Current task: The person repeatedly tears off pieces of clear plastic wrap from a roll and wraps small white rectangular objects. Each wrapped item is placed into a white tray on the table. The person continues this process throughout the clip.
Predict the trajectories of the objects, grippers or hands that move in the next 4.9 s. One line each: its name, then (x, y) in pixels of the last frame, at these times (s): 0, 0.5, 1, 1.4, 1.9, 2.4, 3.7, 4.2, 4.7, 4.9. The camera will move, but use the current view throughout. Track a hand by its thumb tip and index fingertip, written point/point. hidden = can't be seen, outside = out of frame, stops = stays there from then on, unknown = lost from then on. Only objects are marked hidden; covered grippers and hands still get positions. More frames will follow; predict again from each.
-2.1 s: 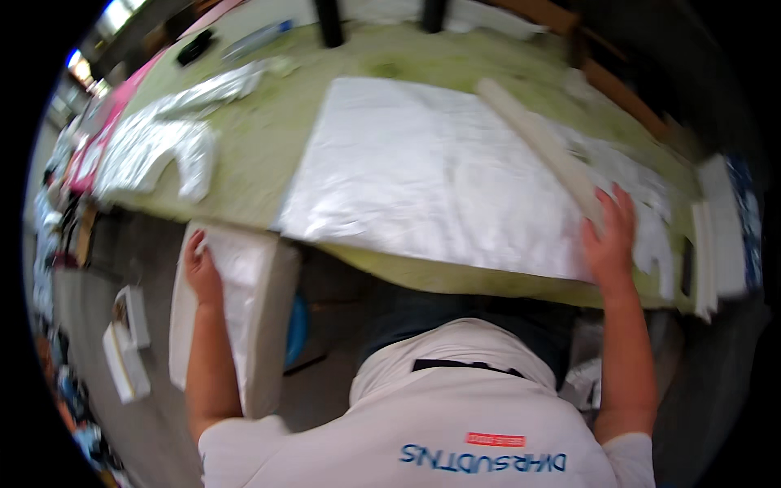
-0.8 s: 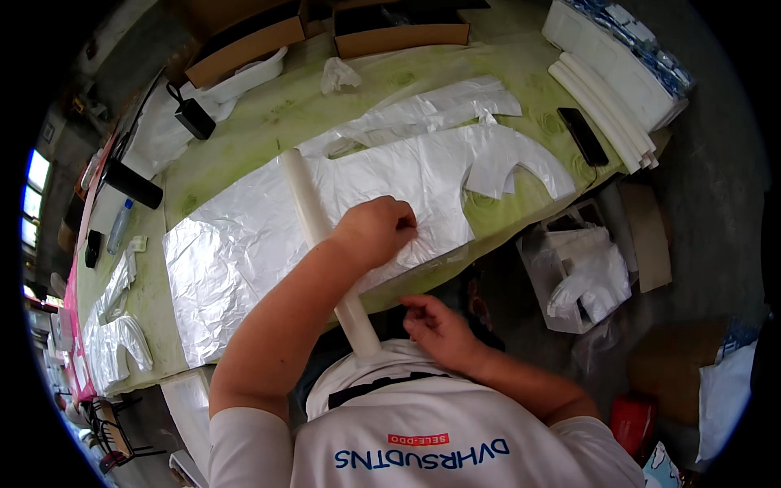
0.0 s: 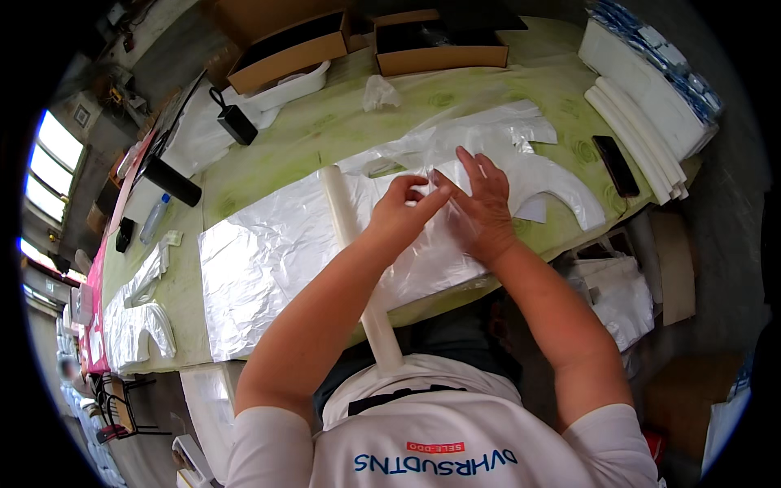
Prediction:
white rolling tube: (359, 265) (359, 265) (359, 265) (359, 265) (334, 276) (351, 265) (308, 277) (303, 279) (295, 276) (295, 278)
thin translucent plastic sheet: (372, 226) (353, 234) (311, 262) (304, 266) (284, 271) (308, 260) (287, 256) (282, 260) (272, 262) (271, 263)
left hand: (441, 193)/(425, 190) (303, 191)/(302, 182) (271, 261)/(250, 227) (332, 272)/(325, 238) (331, 275)/(324, 242) (332, 279)/(321, 239) (304, 295)/(291, 262) (300, 300)/(292, 273) (275, 306)/(259, 293) (263, 303)/(259, 283)
right hand: (457, 212)/(434, 179) (460, 200)/(466, 173) (478, 185)/(499, 157) (451, 255)/(455, 229) (342, 351)/(327, 323) (376, 373)/(346, 359) (341, 214)/(353, 173) (322, 236)/(319, 210) (277, 325)/(257, 298) (287, 330)/(274, 316)

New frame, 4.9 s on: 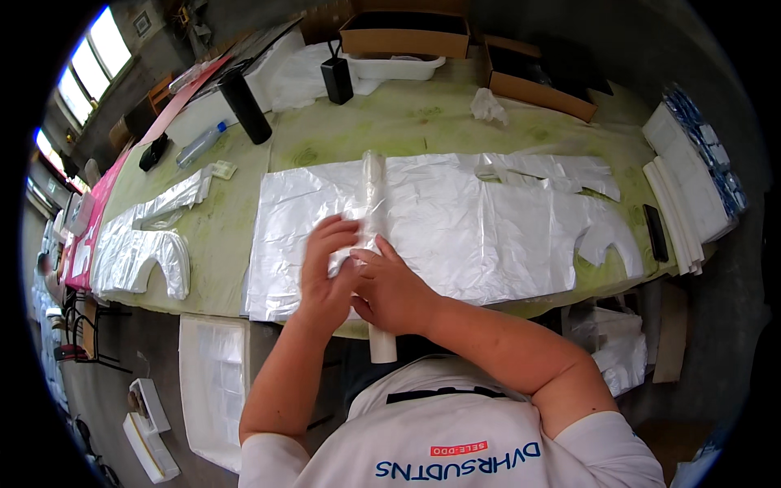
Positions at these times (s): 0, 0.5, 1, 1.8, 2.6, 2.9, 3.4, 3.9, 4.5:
white rolling tube: (377, 250) (316, 257) (259, 255) (403, 240) (458, 271) (458, 273) (549, 382) (552, 228) (553, 231)
thin translucent plastic sheet: (371, 226) (315, 237) (261, 235) (404, 216) (453, 248) (452, 249) (437, 252) (443, 260) (453, 275)
left hand: (350, 265)/(361, 242) (326, 259)/(317, 251) (282, 266)/(249, 231) (413, 249)/(379, 197) (416, 189)/(418, 170) (406, 178)/(404, 164) (391, 178)/(390, 157) (452, 295)/(439, 228) (416, 295)/(442, 262)
right hand: (357, 302)/(345, 284) (427, 345)/(419, 338) (429, 360)/(420, 358) (420, 354)/(418, 295) (489, 365)/(485, 311) (492, 369)/(501, 303) (581, 443)/(579, 417) (566, 317)/(572, 281) (473, 312)/(461, 301)

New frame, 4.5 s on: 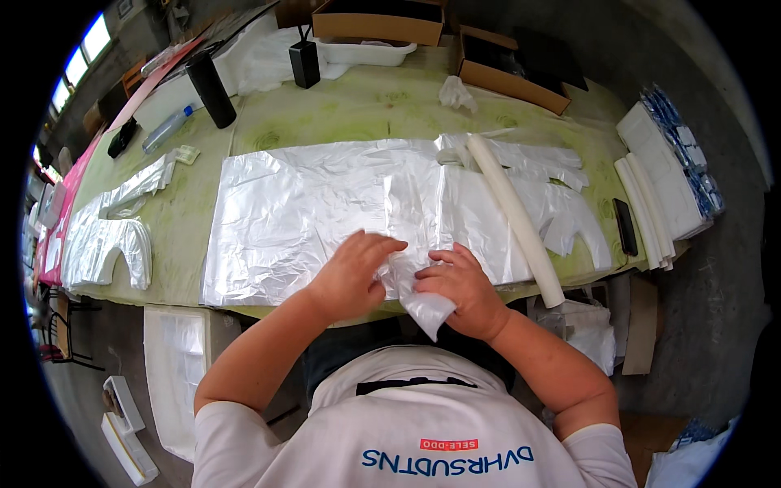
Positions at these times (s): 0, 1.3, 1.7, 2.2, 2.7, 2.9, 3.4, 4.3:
thin translucent plastic sheet: (412, 262) (414, 237) (439, 264) (445, 262) (447, 234) (452, 233) (451, 243) (421, 327)
left hand: (375, 282)/(402, 249) (421, 292)/(423, 220) (414, 322)/(449, 278) (416, 281)/(429, 252) (423, 247)/(424, 211) (431, 240)/(433, 206) (444, 264)/(457, 223) (421, 320)/(433, 310)
right hand: (434, 300)/(420, 289) (419, 255)/(427, 233) (441, 310)/(446, 283) (450, 296)/(454, 274) (459, 250)/(472, 237) (459, 251)/(478, 233) (460, 256)/(467, 227) (442, 340)/(456, 316)

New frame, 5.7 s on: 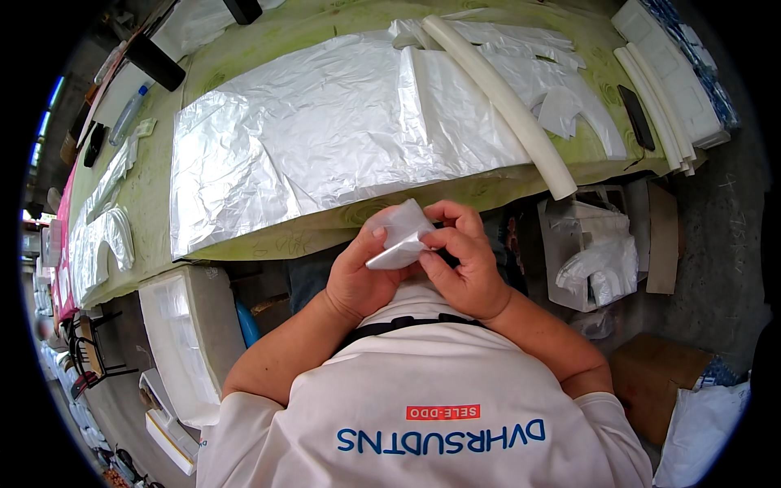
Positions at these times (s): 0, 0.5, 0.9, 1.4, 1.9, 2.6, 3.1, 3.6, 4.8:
left hand: (375, 229)/(407, 210) (383, 240)/(413, 215) (383, 236)/(416, 217) (410, 246)/(422, 220) (406, 240)/(420, 224) (404, 238)/(410, 213) (404, 240)/(409, 211) (402, 239)/(408, 212) (384, 223)/(403, 212)
right hand: (424, 260)/(420, 242) (433, 261)/(439, 239) (420, 261)/(425, 249) (428, 244)/(436, 236) (430, 243)/(446, 222) (420, 252)/(429, 227) stops

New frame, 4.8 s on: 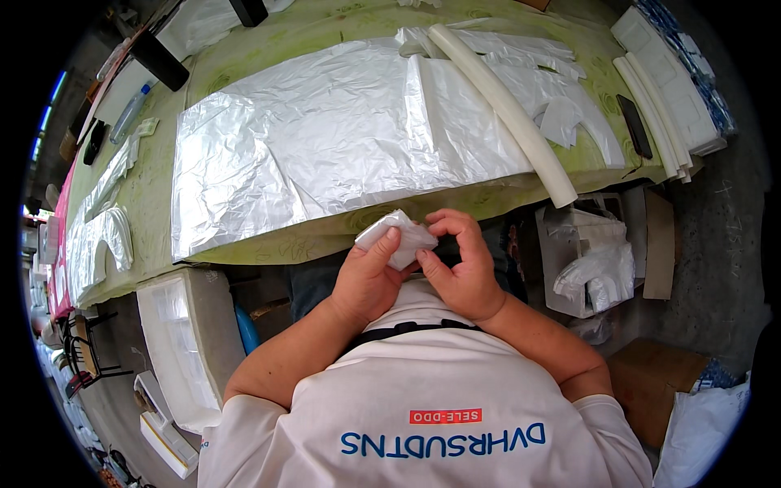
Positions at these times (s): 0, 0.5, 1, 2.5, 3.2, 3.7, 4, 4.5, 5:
thin translucent plastic sheet: (398, 238) (400, 240) (400, 248) (417, 234) (431, 262) (425, 240) (410, 242) (410, 237) (153, 280)
left hand: (389, 229)/(407, 219) (392, 229)/(409, 221) (391, 225)/(397, 219) (399, 238)/(392, 204) (411, 260)/(420, 240) (401, 256)/(396, 243) (390, 257)/(381, 246) (401, 258)/(403, 248) (172, 290)/(166, 281)
right hand: (422, 256)/(432, 231) (420, 248)/(428, 234) (420, 254)/(427, 249) (434, 245)/(442, 232) (444, 230)/(441, 229) (452, 215)/(458, 207) (445, 211)/(453, 202) (444, 208)/(454, 204) (422, 224)/(424, 219)

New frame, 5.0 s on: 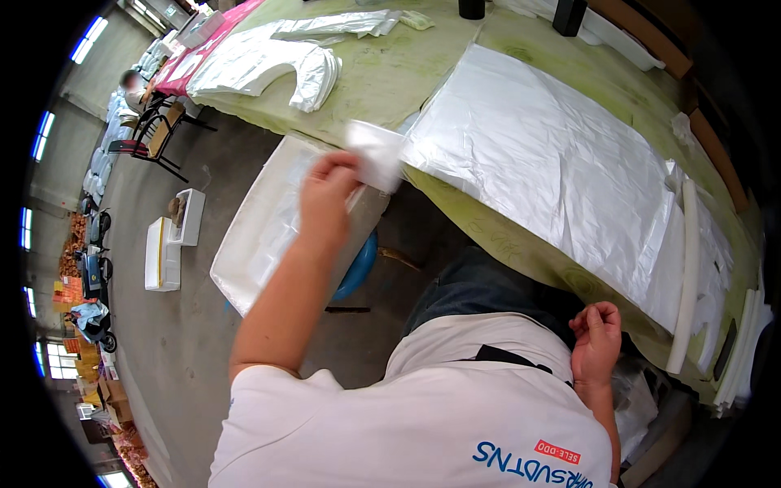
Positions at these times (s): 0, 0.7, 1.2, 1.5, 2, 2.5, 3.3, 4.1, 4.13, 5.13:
white rolling tube: (689, 274) (689, 274) (689, 274) (689, 266) (690, 263) (668, 246) stops
thin translucent plastic sheet: (375, 155) (326, 185) (325, 177) (325, 177) (325, 177) hidden hidden hidden hidden hidden
thin translucent plastic sheet: (586, 189) (586, 189) (586, 189) (586, 189) (586, 189) (586, 189) (609, 233) (605, 220) (604, 220) (606, 213)
left hand: (350, 173)/(352, 160) (321, 183)/(326, 172) (280, 167)/(280, 156) (308, 180)/(310, 166) (285, 187)/(282, 174) (281, 169)/(273, 156) (650, 316)/(657, 301) (666, 285)/(661, 279) (666, 285)/(660, 279) (683, 269)/(678, 247)
right hand: (593, 309)/(596, 307) (577, 304)/(580, 300) (654, 316)/(660, 307) (686, 332)/(699, 315) (672, 343)/(693, 309) (623, 332)/(651, 302) (621, 342)/(622, 326) (680, 275)/(704, 263) (681, 275)/(705, 265) (678, 280)/(701, 253)

